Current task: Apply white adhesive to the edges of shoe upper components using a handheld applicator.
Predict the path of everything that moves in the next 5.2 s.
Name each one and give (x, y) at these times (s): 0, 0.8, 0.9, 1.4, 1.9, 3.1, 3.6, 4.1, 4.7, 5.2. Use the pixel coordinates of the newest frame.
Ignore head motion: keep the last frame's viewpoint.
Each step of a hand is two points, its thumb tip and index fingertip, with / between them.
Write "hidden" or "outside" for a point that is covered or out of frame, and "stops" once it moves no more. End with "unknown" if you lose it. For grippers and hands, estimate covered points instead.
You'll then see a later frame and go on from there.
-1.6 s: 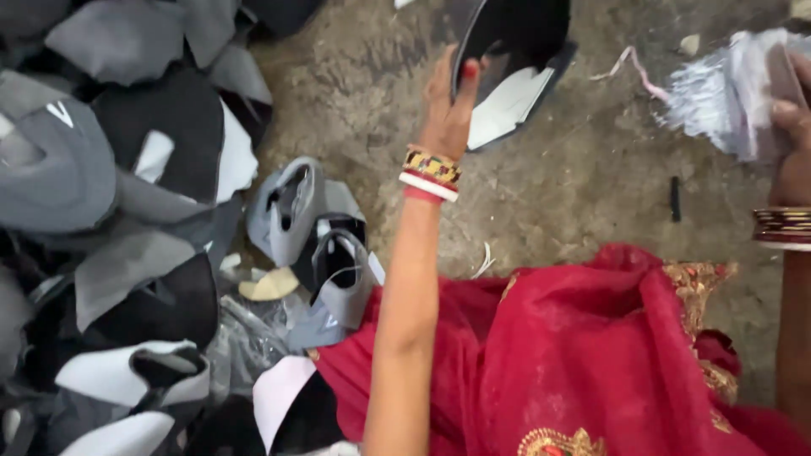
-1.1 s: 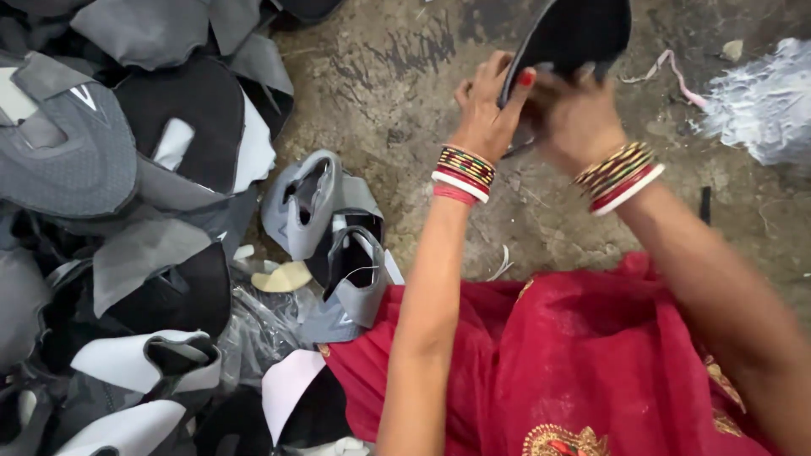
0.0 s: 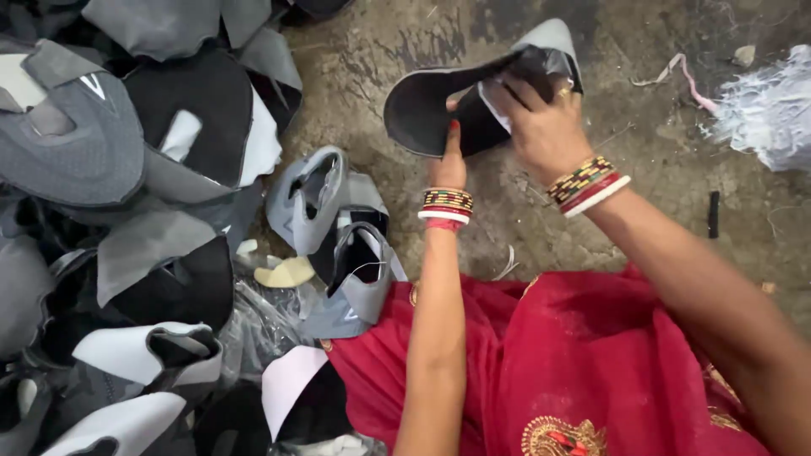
white rectangular applicator pad: (522, 86) (537, 119) (521, 93) (571, 116) (540, 119) (584, 95) (582, 92) (609, 137) (584, 14) (537, 60)
grey shoe upper with black lining: (475, 95) (529, 83) (526, 72) (571, 78) (584, 52) (620, 27) (601, 41) (545, 59) (515, 136) (481, 131)
left hand: (457, 125)/(452, 112) (485, 110)/(478, 106) (485, 111)/(475, 99) (517, 137)/(504, 92) (555, 52)/(548, 27) outside (591, 28)/(566, 5) (505, 92)/(506, 73) (459, 169)/(464, 139) (514, 195)/(508, 142)
right hand: (521, 125)/(495, 91) (531, 160)/(507, 123) (521, 140)/(496, 100) (553, 130)/(546, 105) (522, 160)/(508, 138) (581, 151)/(547, 113) (583, 123)/(552, 100) (633, 156)/(601, 103) (639, 2)/outside (576, 53)/(536, 44)

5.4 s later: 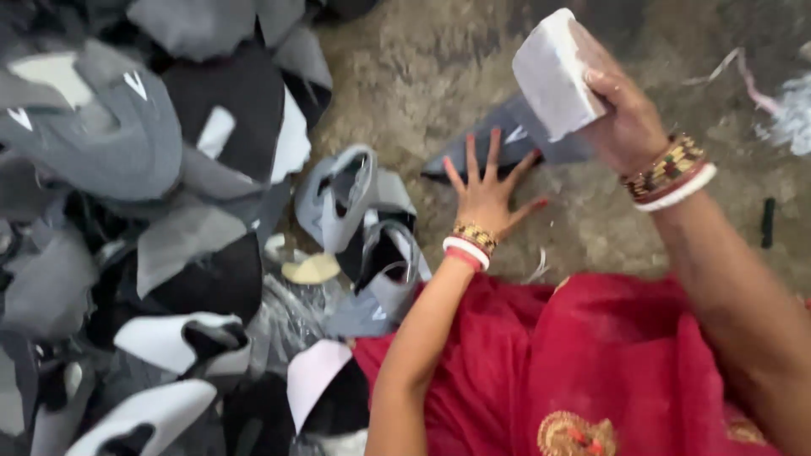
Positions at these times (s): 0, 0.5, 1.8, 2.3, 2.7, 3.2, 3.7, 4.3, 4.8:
white rectangular applicator pad: (558, 73) (554, 85) (628, 93) (651, 71) (541, 41) (539, 142) (574, 49) (796, 144) outside
grey shoe upper with black lining: (507, 139) (531, 132) (522, 145) (521, 134) (522, 142) (541, 113) (519, 139) hidden hidden
grey shoe upper with black lining: (336, 196) (336, 196) (336, 196) (336, 196) (336, 196) (336, 196) (336, 196) (336, 196) (317, 175)
left hand: (546, 204)/(534, 151) (525, 189)/(534, 161) (513, 180)/(519, 162) (487, 151)/(481, 139) (491, 177)/(498, 144) (490, 180)/(495, 147) (490, 177)/(473, 145) (791, 132)/(770, 126) (316, 185)/(285, 173)
right hand: (590, 83)/(560, 54) (541, 145)/(529, 100) (613, 145)/(603, 98) (631, 118)/(641, 57) (537, 101)/(515, 63) (556, 189)/(517, 161) (574, 98)/(554, 56) (798, 158)/outside outside

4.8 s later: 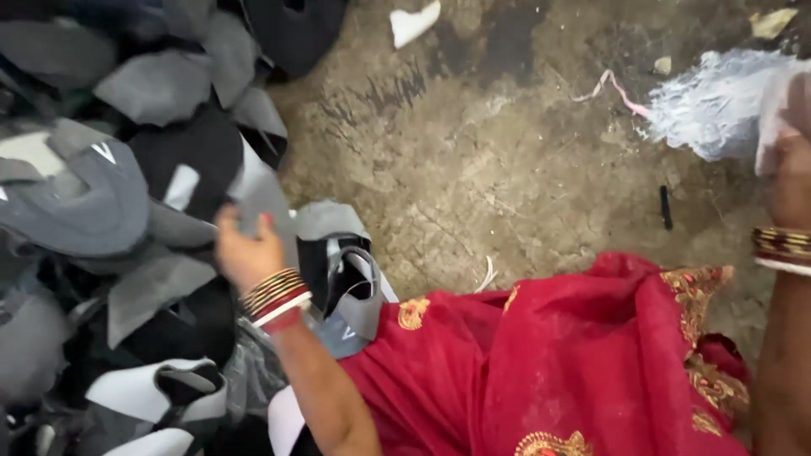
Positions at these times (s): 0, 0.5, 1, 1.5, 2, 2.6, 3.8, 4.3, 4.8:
white rectangular applicator pad: (783, 117) (726, 117) (689, 136) (565, 180) (503, 124) hidden (430, 142) (484, 142) (493, 151)
grey shoe upper with black lining: (260, 203) (405, 141) (429, 138) (498, 125) (495, 105) (504, 131) (433, 126) (467, 131) (515, 109)
left hand: (267, 215)/(234, 205) (379, 158)/(344, 150) (409, 121)/(383, 111) (464, 141)/(466, 115) (467, 137)/(432, 116) (467, 176)/(477, 137) (416, 166)/(413, 156) (428, 166)/(412, 152) (470, 139)/(469, 99)
right hand: (790, 133)/(796, 106) (724, 146)/(729, 100) (693, 168)/(684, 129) (589, 192)/(559, 159) (499, 154)/(488, 131) (500, 155)/(481, 126) (433, 176)/(414, 148) (480, 176)/(457, 146) (478, 178)/(464, 157)

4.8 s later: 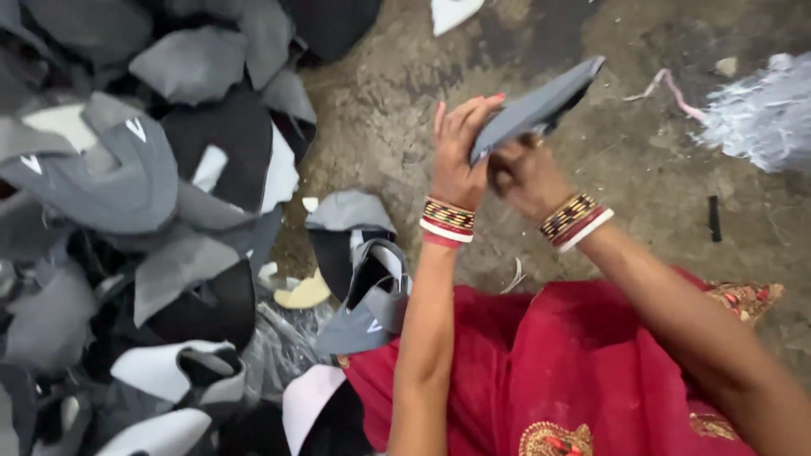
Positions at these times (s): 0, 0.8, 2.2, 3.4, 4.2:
white rectangular applicator pad: (513, 152) (529, 125) (531, 148) (518, 87) (511, 116)
grey shoe upper with black lining: (539, 111) (554, 76) (544, 117) (480, 196) (467, 184)
left hand: (491, 141)/(491, 100) (512, 106)/(535, 61) (504, 160)/(510, 117) (432, 220)/(449, 192) (493, 244)/(491, 193)
right hand: (497, 180)/(483, 158) (514, 164)/(494, 139) (519, 194)/(501, 174) (568, 77)/(519, 55) (548, 118)/(509, 113)

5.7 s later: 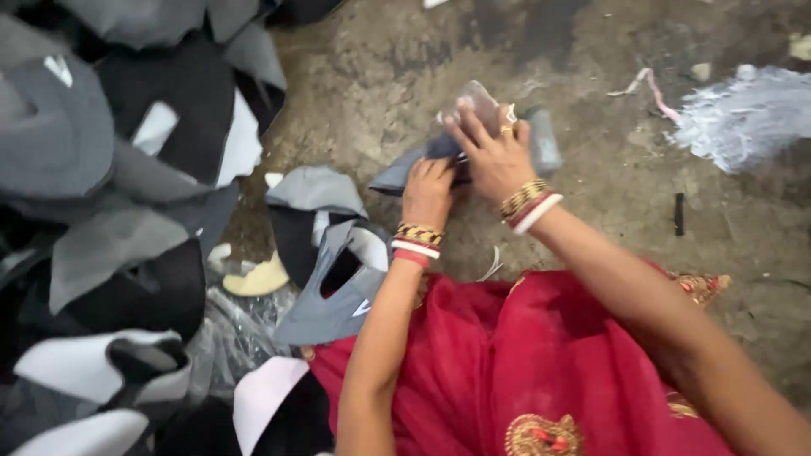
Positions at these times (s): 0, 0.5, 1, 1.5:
white rectangular applicator pad: (474, 111) (535, 86) (646, 123) (478, 61)
grey shoe upper with black lining: (456, 158) (453, 155) (480, 116) (481, 144)
left hand: (464, 189)/(459, 168) (456, 187)/(458, 166) (447, 157)/(441, 145) (450, 172)/(455, 144)
right hand: (480, 157)/(456, 116) (529, 137)/(513, 98) (635, 147)/(654, 93) (485, 104)/(456, 74)

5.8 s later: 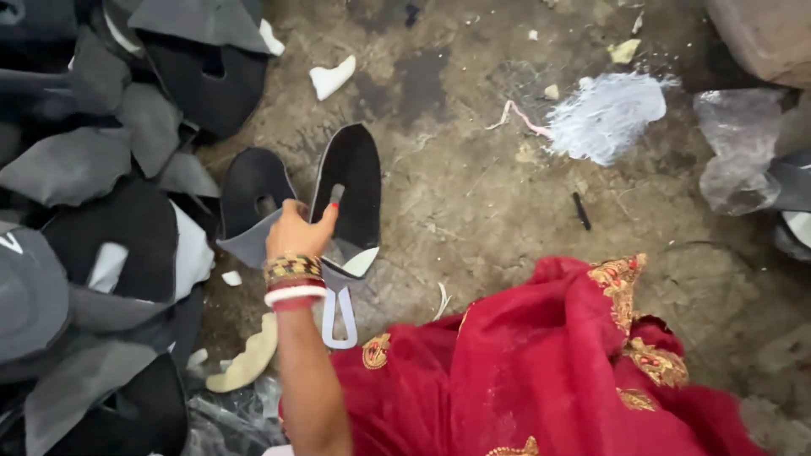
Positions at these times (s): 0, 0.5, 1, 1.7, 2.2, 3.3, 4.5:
white rectangular applicator pad: hidden hidden hidden (555, 149) (414, 153) (364, 179) hidden
grey shoe upper with black lining: (347, 200) (325, 189) (371, 145) (383, 143) (393, 137) (352, 180) (376, 173)
left hand: (328, 205)/(302, 209) (293, 212)/(309, 194) (318, 140)/(349, 130) (342, 146)/(353, 139) (373, 153)/(367, 142) (342, 212)/(336, 198) (366, 216)/(338, 184)

